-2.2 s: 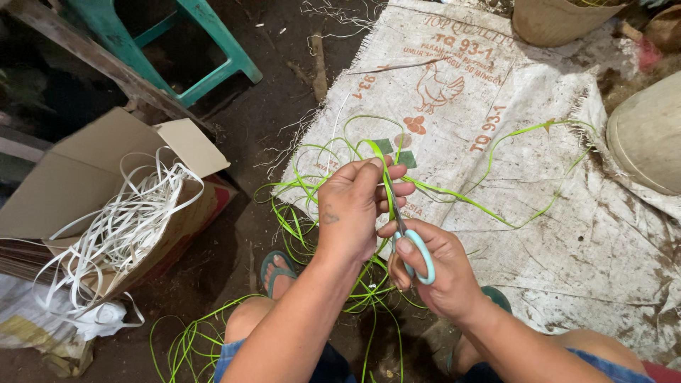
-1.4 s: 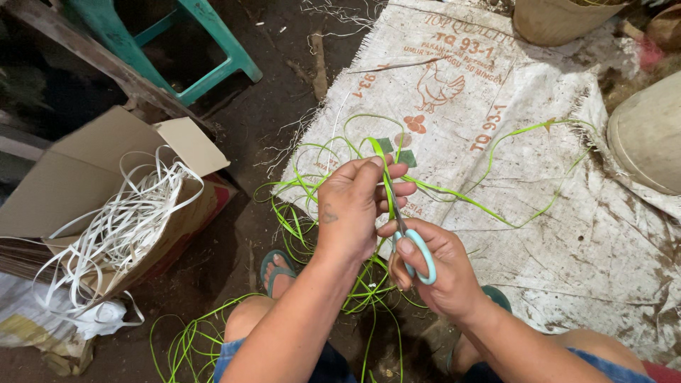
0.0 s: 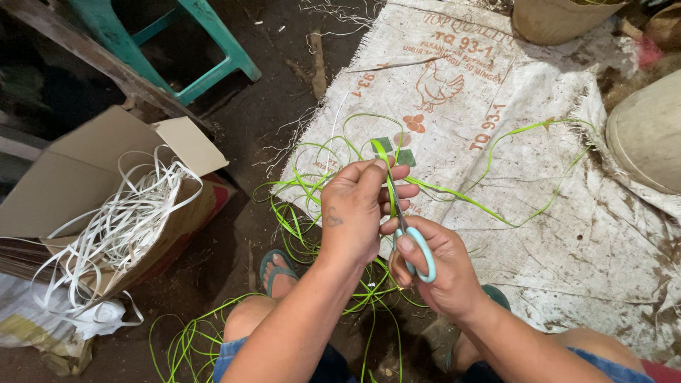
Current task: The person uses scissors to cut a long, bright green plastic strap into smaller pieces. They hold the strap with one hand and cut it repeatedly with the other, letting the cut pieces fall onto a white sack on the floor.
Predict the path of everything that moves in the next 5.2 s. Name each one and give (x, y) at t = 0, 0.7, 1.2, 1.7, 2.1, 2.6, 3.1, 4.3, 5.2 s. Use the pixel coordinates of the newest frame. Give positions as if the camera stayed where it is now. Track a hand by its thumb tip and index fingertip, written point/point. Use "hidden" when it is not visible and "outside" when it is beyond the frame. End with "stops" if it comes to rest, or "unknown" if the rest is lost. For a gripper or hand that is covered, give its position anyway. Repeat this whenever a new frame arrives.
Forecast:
left hand: (380, 161)/(392, 167) (378, 159)/(392, 164) (378, 160)/(392, 163) (373, 158)/(389, 161) (377, 159)/(393, 163) (376, 158)/(392, 161) (376, 158)/(392, 159) (371, 154)/(386, 154) (373, 152)/(387, 155)

